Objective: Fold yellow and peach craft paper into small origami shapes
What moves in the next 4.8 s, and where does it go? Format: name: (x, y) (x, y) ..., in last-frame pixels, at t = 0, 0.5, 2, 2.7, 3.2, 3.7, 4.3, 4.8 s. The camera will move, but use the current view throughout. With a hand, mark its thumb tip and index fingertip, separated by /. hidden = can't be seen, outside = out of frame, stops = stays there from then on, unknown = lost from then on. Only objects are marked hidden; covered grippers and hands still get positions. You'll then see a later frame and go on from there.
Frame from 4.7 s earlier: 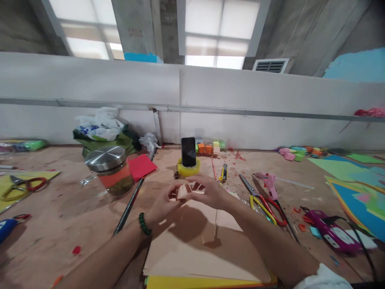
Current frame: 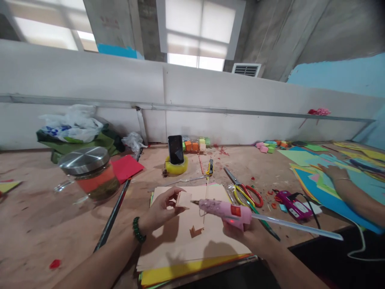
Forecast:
small peach paper box: (183, 200) (180, 192) (186, 202) (185, 202) (187, 202) (187, 203) (186, 204) (183, 198)
light pink glue gun: (227, 212) (261, 170) (251, 174) stops
small folded peach paper piece: (197, 224) (197, 224) (214, 212) (194, 200) (195, 199) (195, 200) (193, 203) (188, 197)
right hand: (220, 230)/(210, 222) (255, 170)/(257, 179) (212, 214)/(212, 215) (194, 198)/(195, 199) (195, 196)/(196, 196) (197, 199)/(197, 200) (196, 201)/(196, 202) (199, 192)/(202, 190)

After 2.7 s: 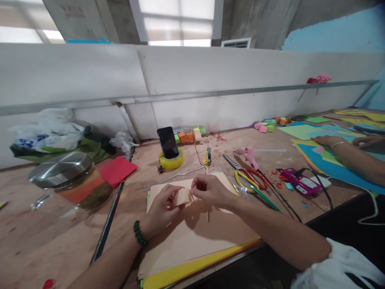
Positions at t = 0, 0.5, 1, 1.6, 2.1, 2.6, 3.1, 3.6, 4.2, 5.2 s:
left hand: (185, 203)/(186, 193) (185, 203)/(188, 194) (183, 203)/(188, 193) (185, 204)/(190, 195) (184, 199)/(184, 188) (185, 201)/(184, 191) (189, 206)/(188, 194) (187, 204)/(186, 192) (175, 207)/(185, 196) (182, 201)/(183, 185)
right hand: (192, 192)/(193, 192) (193, 190)/(194, 190) (195, 192)/(195, 193) (194, 194)/(194, 196) (195, 185)/(198, 183) (189, 201)/(186, 199) (195, 199)/(195, 205) (198, 203)/(185, 200) (190, 198)/(190, 183) (186, 200)/(185, 184)

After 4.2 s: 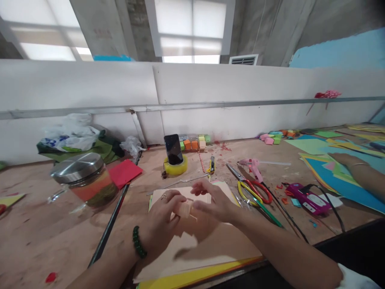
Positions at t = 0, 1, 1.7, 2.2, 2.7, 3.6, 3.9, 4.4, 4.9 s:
small peach paper box: (185, 210) (180, 202) (194, 145) (193, 147) stops
thin peach paper strip: (208, 220) (208, 220) (208, 220) (208, 220) (208, 220) (235, 205) (245, 207) stops
paper stack with peach top sheets: (196, 234) (196, 234) (196, 234) (196, 234) (196, 234) (200, 227) (200, 229) (199, 228) (198, 231)
left hand: (175, 212)/(187, 203) (183, 207)/(185, 191) (179, 198)/(180, 192) (178, 201)/(181, 197) (179, 200)/(181, 197) (195, 273)/(200, 219) outside/(197, 234) outside/(171, 232) outside/(192, 238)
right hand: (191, 204)/(192, 190) (186, 206)/(187, 190) (194, 142)/(195, 140) unknown

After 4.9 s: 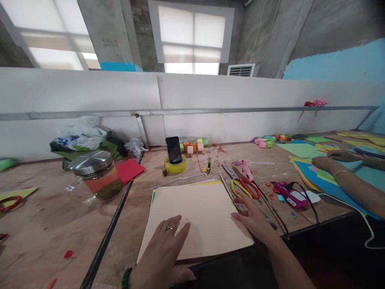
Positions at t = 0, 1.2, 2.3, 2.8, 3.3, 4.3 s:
yellow paper sheet: hidden (212, 230) (216, 228) (240, 210) (269, 186) (205, 216)
paper stack with peach top sheets: (194, 218) (189, 209) (190, 209) (193, 215) (163, 204) (163, 204)
left hand: (188, 281)/(189, 225) (180, 233)/(190, 232) (177, 232)/(189, 228) (180, 243)/(190, 239) (191, 244)/(185, 224) (162, 235)/(188, 211)
right hand: (233, 211)/(232, 189) (232, 234)/(227, 241) (236, 243)/(234, 251) unknown

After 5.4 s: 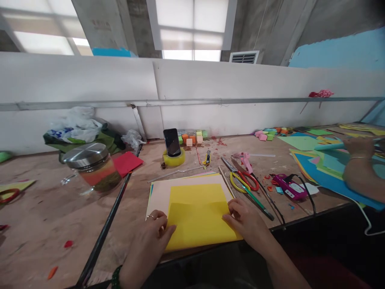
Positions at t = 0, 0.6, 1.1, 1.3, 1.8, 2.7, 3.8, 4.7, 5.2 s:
yellow paper sheet: (199, 215) (199, 212) (199, 211) (200, 212) (199, 212) (198, 211) (197, 185) (188, 187) (188, 188)
left hand: (172, 223)/(167, 234) (181, 196)/(171, 183) (174, 205)/(168, 196) (179, 215)/(181, 204) (185, 227)/(183, 212) (183, 230)/(177, 211) (174, 186)/(174, 165) (173, 184)/(173, 181) (170, 180)/(170, 179)
right hand: (226, 212)/(233, 218) (227, 213)/(224, 201) (226, 213)/(223, 198) (226, 211)/(223, 197) (221, 203)/(225, 205) (216, 202)/(214, 189) (217, 180)/(211, 165) (203, 172)/(202, 168) (205, 169)/(204, 172)

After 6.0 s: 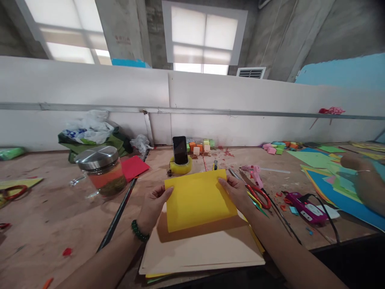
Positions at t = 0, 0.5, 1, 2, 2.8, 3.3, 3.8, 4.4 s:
yellow paper sheet: (198, 200) (198, 202) (199, 201) (199, 201) (199, 201) (198, 202) (195, 210) (195, 211)
left hand: (177, 188)/(176, 190) (176, 187)/(173, 193) (173, 186)/(168, 193) (172, 186)/(168, 194) (172, 186)/(168, 194) (173, 186)/(169, 194) (172, 197)/(166, 202) (171, 199)/(177, 200)
right hand: (218, 179)/(216, 181) (220, 177)/(219, 182) (220, 179)/(219, 182) (221, 178)/(221, 183) (221, 179)/(220, 184) (218, 180)/(219, 187) (213, 193)/(217, 198) (213, 195)/(216, 197)

